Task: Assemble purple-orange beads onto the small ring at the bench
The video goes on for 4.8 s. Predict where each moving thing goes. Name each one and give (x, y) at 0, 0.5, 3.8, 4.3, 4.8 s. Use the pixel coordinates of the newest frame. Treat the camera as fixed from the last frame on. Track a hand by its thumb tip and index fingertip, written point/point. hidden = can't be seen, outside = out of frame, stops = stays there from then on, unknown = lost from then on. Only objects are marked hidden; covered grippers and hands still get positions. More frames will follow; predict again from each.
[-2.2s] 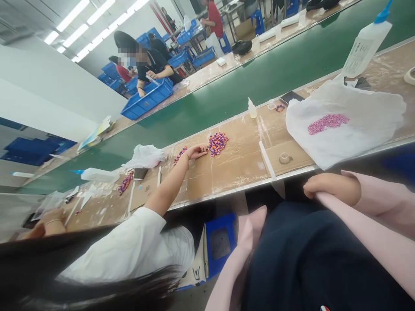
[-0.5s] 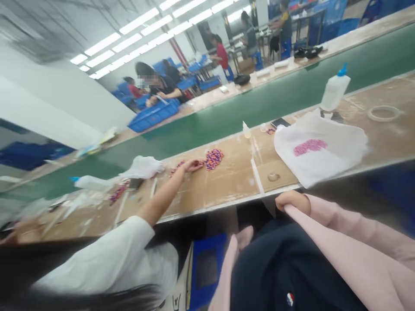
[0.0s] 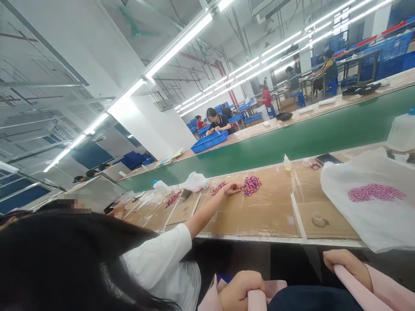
right hand: (315, 260)/(315, 260) (329, 295)/(341, 303) unknown

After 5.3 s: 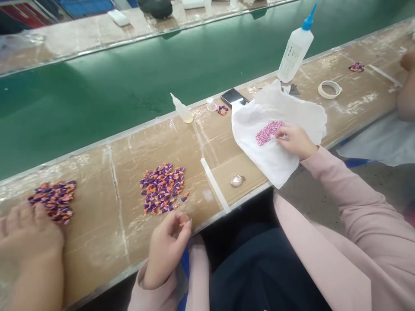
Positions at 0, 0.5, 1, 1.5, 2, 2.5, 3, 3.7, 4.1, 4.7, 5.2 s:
purple-orange striped bead: hidden hidden (202, 219) (203, 218) (205, 217) (244, 203) (260, 205) (252, 209) (253, 210) (251, 223) (246, 213)
tiny pink bead: hidden hidden hidden (278, 135) (278, 138) (264, 178) (262, 204) (255, 210) (254, 209) (251, 211) (248, 213)
left hand: (190, 220)/(187, 228) (203, 218)/(204, 222) (199, 220)/(199, 220) (201, 220)/(200, 221) (202, 219)/(202, 220) (242, 204)/(244, 207) (262, 206)/(260, 206) (250, 204)/(249, 211) (253, 206)/(251, 213) (252, 214)/(250, 220) (243, 215)/(246, 226)
right hand: (279, 140)/(278, 142) (273, 138)/(274, 139) (278, 131)/(280, 132) (278, 135)/(278, 132) (275, 141)/(280, 137) (266, 177)/(273, 163) (266, 200)/(260, 210) (258, 206)/(260, 213) (259, 207)/(263, 213) (255, 214)/(258, 222) (251, 213)/(254, 219)

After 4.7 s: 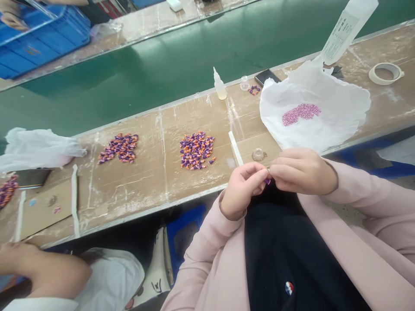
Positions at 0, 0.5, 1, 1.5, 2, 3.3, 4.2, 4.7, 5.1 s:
purple-orange striped bead: (268, 180) (264, 171) (259, 167) (242, 167) (237, 168) (247, 168) (245, 169) (219, 170) (219, 170)
tiny pink bead: (270, 171) (267, 171) (263, 168) hidden hidden (254, 170) hidden hidden hidden
left hand: (271, 170)/(267, 180) (262, 173)/(263, 182) (259, 170)/(259, 178) (245, 171)/(244, 171) (243, 172)/(243, 172) (249, 177)/(246, 172) (245, 172)/(246, 171) (213, 163)/(212, 166) (208, 161)/(210, 162)
right hand: (273, 172)/(274, 181) (269, 172)/(272, 177) (265, 171)/(268, 175) (268, 149)/(272, 152) (265, 149)/(270, 151) (257, 170)/(262, 174) (256, 162)/(257, 163) (296, 121)/(295, 122) (302, 123)/(298, 124)

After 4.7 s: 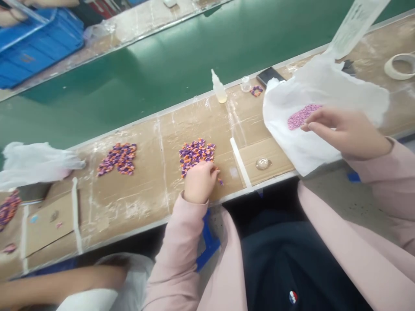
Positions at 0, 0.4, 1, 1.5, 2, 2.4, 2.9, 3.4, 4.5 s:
purple-orange striped bead: (211, 170) (209, 169) (206, 168) (236, 178) (283, 170) (278, 170) (275, 179) (279, 185) (277, 187)
tiny pink bead: hidden hidden hidden (310, 125) (294, 148) (279, 169) (277, 171) (280, 178) (276, 181)
left hand: (215, 171)/(215, 175) (211, 169)/(213, 170) (204, 169)/(206, 171) (235, 181)/(233, 182) (283, 172)/(282, 169) (281, 169)/(279, 172) (276, 171)/(273, 178) (284, 180)/(277, 186) (273, 183)/(275, 192)
right hand: (306, 127)/(304, 128) (310, 125)/(306, 126) (305, 124)/(309, 126) (309, 128)/(311, 116) (289, 165)/(291, 168) (279, 171)/(280, 172) (279, 170)/(277, 170) (282, 180)/(286, 184) (279, 181)/(282, 189)

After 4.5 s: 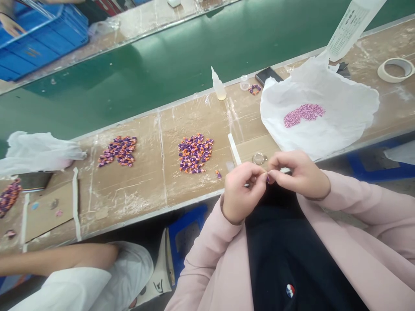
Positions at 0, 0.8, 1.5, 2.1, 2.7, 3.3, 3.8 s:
purple-orange striped bead: (268, 178) (249, 176) (250, 179) (248, 177) (254, 180) (252, 180) (237, 180)
tiny pink bead: (268, 173) hidden hidden (252, 174) (257, 178) hidden hidden
left hand: (265, 175)/(267, 182) (251, 176)/(248, 174) (253, 180)/(249, 181) (247, 181)/(246, 178) (254, 185)/(249, 182) (253, 186)/(251, 182) (234, 180)/(234, 179)
right hand: (271, 173)/(273, 180) (272, 157)/(276, 158) (265, 154)/(272, 156) (254, 174)/(262, 177) (261, 179)/(263, 185) (260, 178)/(258, 187) (264, 171)/(261, 171)

